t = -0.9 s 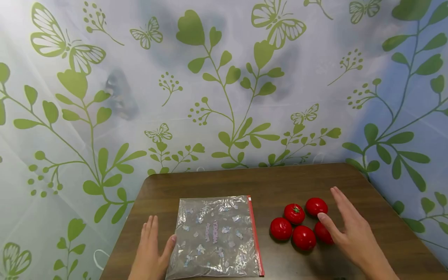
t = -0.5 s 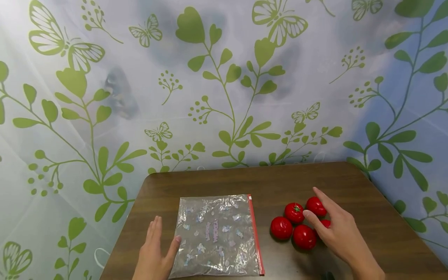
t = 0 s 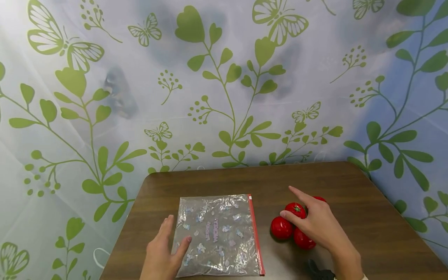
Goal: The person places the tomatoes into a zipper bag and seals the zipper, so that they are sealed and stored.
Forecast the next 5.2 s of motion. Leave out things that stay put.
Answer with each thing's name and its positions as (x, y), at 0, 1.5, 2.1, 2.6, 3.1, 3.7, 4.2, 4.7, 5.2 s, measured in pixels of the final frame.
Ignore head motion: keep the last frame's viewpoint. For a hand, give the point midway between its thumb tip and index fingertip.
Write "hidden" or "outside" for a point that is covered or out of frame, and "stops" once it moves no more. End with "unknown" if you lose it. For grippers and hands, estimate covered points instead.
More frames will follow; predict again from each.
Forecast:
clear zipper bag with red seal: (216, 234) (216, 234) (212, 234) (209, 232) (207, 231) stops
left hand: (183, 227) (204, 240) (203, 243) (201, 241) (197, 241) stops
right hand: (288, 200) (258, 212) (258, 215) (255, 217) (252, 222) (251, 219) (249, 218) (244, 214) (244, 214)

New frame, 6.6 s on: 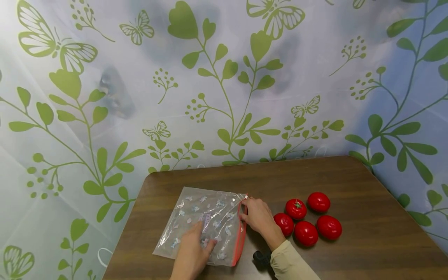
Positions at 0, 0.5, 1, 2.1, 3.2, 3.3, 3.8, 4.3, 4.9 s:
left hand: (213, 232) (233, 238) (242, 240) (241, 244) (234, 242) (233, 240) (233, 236) stops
right hand: (244, 212) (244, 213) (244, 213) (243, 213) (244, 216) (244, 215) (244, 217) (248, 210) (264, 215)

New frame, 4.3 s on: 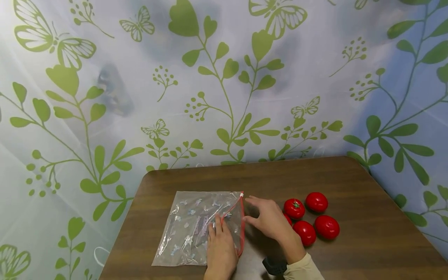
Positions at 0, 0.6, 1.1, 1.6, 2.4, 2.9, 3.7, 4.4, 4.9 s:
right hand: (248, 210) (264, 215) (287, 217) (315, 223) (341, 227) stops

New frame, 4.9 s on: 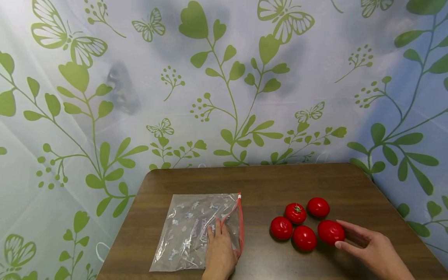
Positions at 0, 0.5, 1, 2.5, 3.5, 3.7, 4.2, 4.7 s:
red tomato: (331, 232) (321, 229) (304, 224) (243, 228) (234, 230) (231, 230) (230, 230) (227, 230)
right hand: (341, 233) (330, 230) (312, 224) (247, 226) (236, 232) (234, 232) (236, 230) (232, 230)

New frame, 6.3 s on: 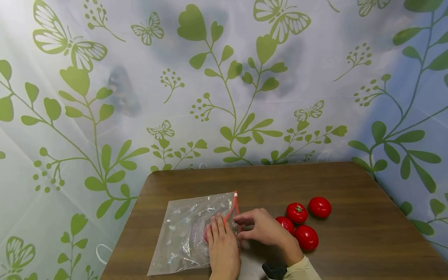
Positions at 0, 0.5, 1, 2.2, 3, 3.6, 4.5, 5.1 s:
red tomato: (320, 207) (320, 207) (320, 207) (320, 207) (320, 207) (319, 208) (319, 208) (327, 213)
right hand: (238, 229) (260, 218) (288, 213) (341, 215) (334, 209) (330, 208) (329, 207) (336, 213)

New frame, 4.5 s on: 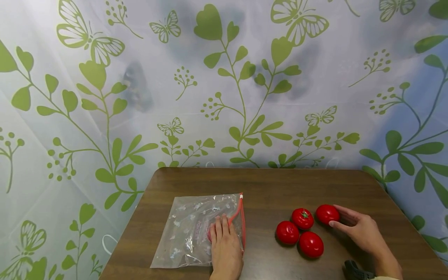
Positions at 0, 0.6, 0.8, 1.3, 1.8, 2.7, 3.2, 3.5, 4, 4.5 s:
red tomato: (327, 215) (335, 220) (336, 221) (326, 223) (310, 223) (286, 220) (274, 218) (264, 216) (251, 221) (245, 225)
right hand: (336, 215) (344, 221) (345, 222) (333, 224) (316, 224) (294, 220) (281, 217) (271, 216) (257, 220) (249, 224)

